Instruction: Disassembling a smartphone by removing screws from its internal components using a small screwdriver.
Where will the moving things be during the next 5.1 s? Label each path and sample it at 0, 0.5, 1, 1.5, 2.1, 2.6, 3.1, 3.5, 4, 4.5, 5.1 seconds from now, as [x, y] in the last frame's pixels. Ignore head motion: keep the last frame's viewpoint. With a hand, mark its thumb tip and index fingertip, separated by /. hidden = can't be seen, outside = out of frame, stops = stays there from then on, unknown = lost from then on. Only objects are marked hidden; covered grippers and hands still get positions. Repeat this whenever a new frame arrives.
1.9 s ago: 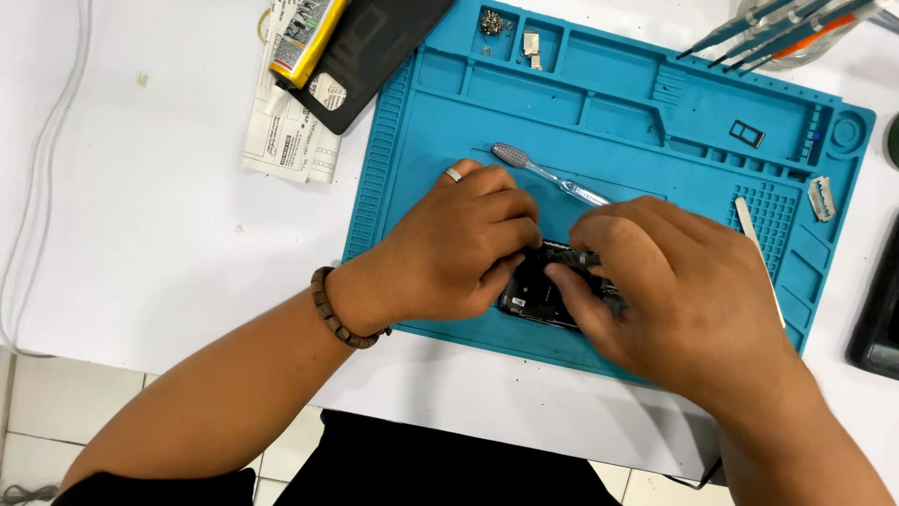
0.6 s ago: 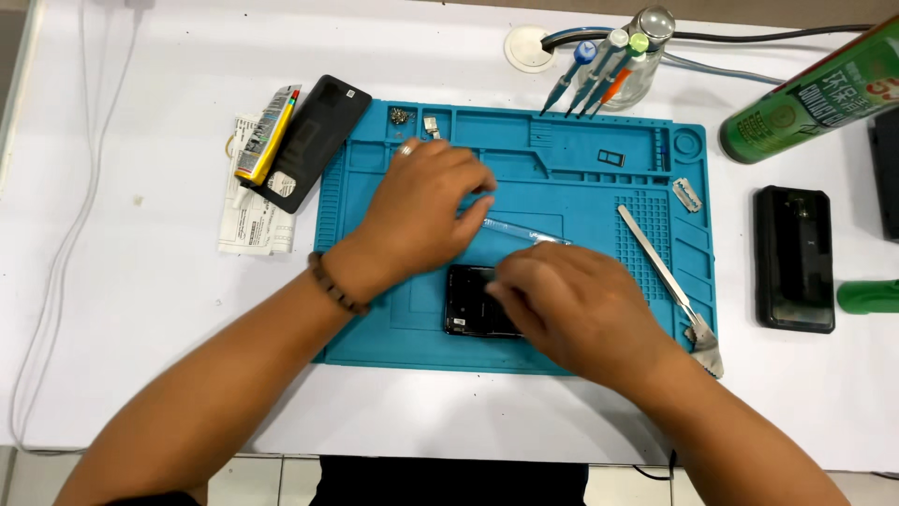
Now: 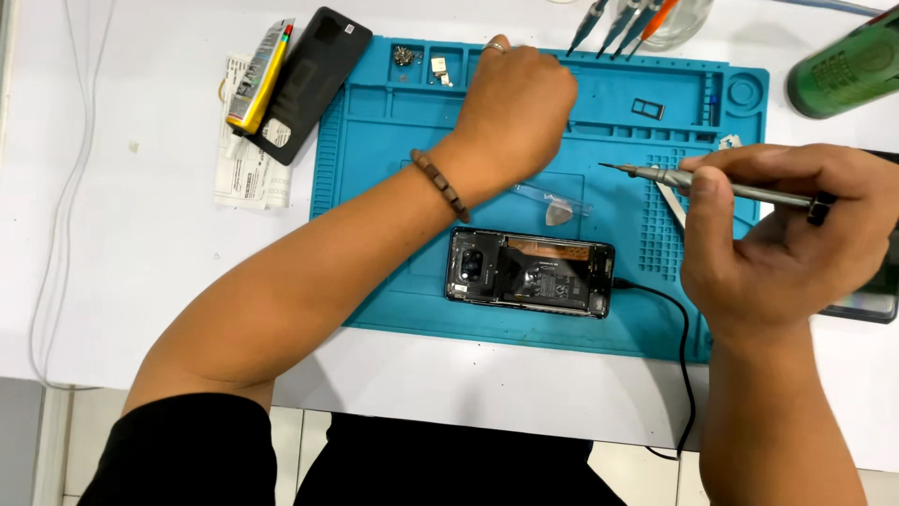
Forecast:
silver precision screwdriver: [719, 187] [700, 184] [705, 184] [618, 216] [589, 238] [495, 285] [453, 287] [432, 293] hidden hidden hidden
left hand: [526, 100]/[537, 135] [536, 98]/[543, 132] [534, 103]/[550, 111] [464, 217]/[457, 172] [466, 231]/[458, 197] [437, 303]/[447, 279] [421, 319]/[418, 273] [418, 317]/[421, 275] [433, 197]/[431, 191] [542, 108]/[525, 139] [491, 114]/[505, 122]
right hand: [712, 161]/[772, 161] [695, 156]/[744, 160] [705, 154]/[752, 158] [621, 201]/[669, 202] [583, 239]/[641, 230] [475, 294]/[490, 272] [439, 298]/[444, 272] [415, 306]/[441, 291] [406, 319]/[420, 303] [433, 309]/[431, 322] [421, 311]/[427, 295]

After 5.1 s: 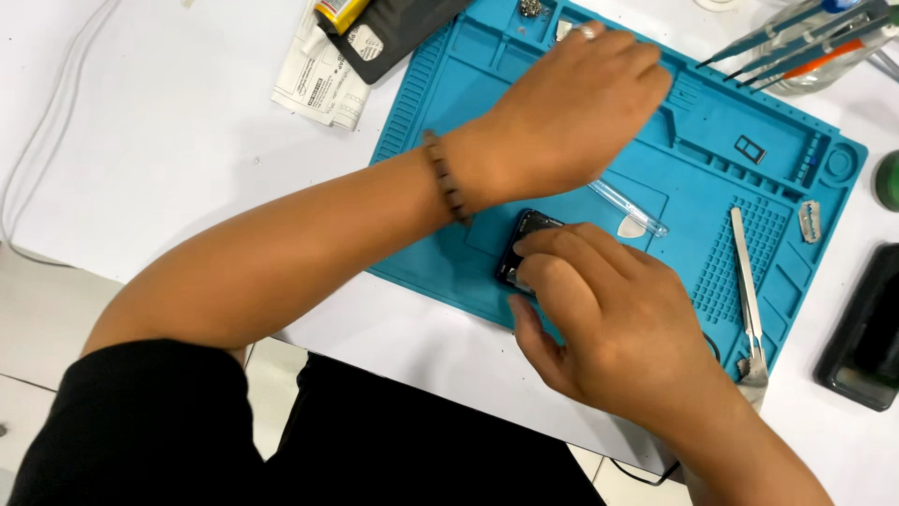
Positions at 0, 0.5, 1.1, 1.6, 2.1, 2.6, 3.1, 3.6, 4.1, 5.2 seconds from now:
silver precision screwdriver: hidden [537, 273] [572, 264] [601, 256] [731, 195] [727, 128] [703, 197] [697, 209] [623, 226] [568, 232]
left hand: [617, 100]/[632, 113] [527, 171]/[522, 187] [541, 187]/[539, 201] [550, 203]/[543, 218] [539, 186]/[532, 205] [540, 182]/[535, 192] [546, 190]/[547, 201] [542, 186]/[547, 198] [535, 239]/[537, 240] [508, 236]/[523, 234]
right hand: [515, 290]/[530, 275] [516, 263]/[538, 260] [646, 220]/[629, 216] [586, 206]/[581, 227] [697, 141]/[709, 196] [766, 100]/[756, 101] [687, 183]/[765, 177] [687, 191]/[764, 199] [588, 229]/[656, 208] [531, 245]/[576, 211]

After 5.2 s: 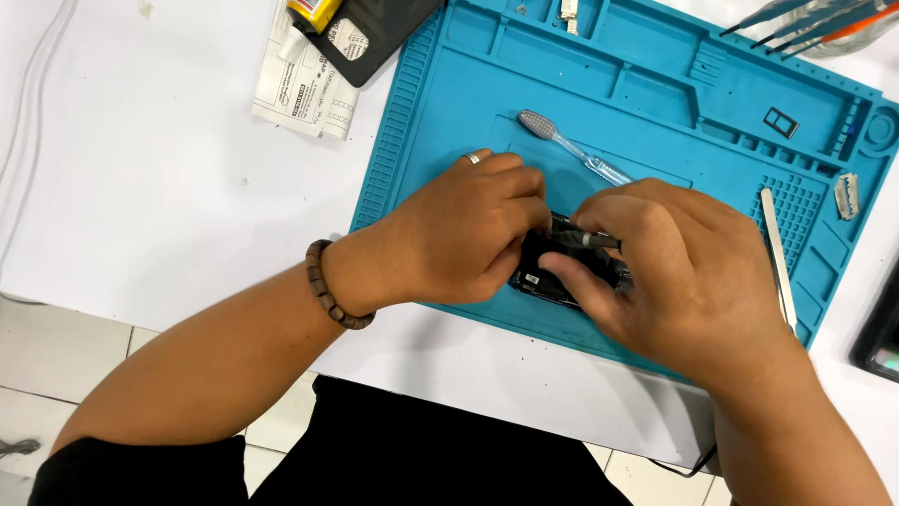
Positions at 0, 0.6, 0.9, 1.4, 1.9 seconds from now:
left hand: [519, 240]/[535, 236] [532, 253]/[545, 217] stops
right hand: [547, 255]/[596, 217] [551, 237]/[606, 230] [561, 230]/[604, 225] [549, 244]/[592, 214] [560, 229]/[599, 236]

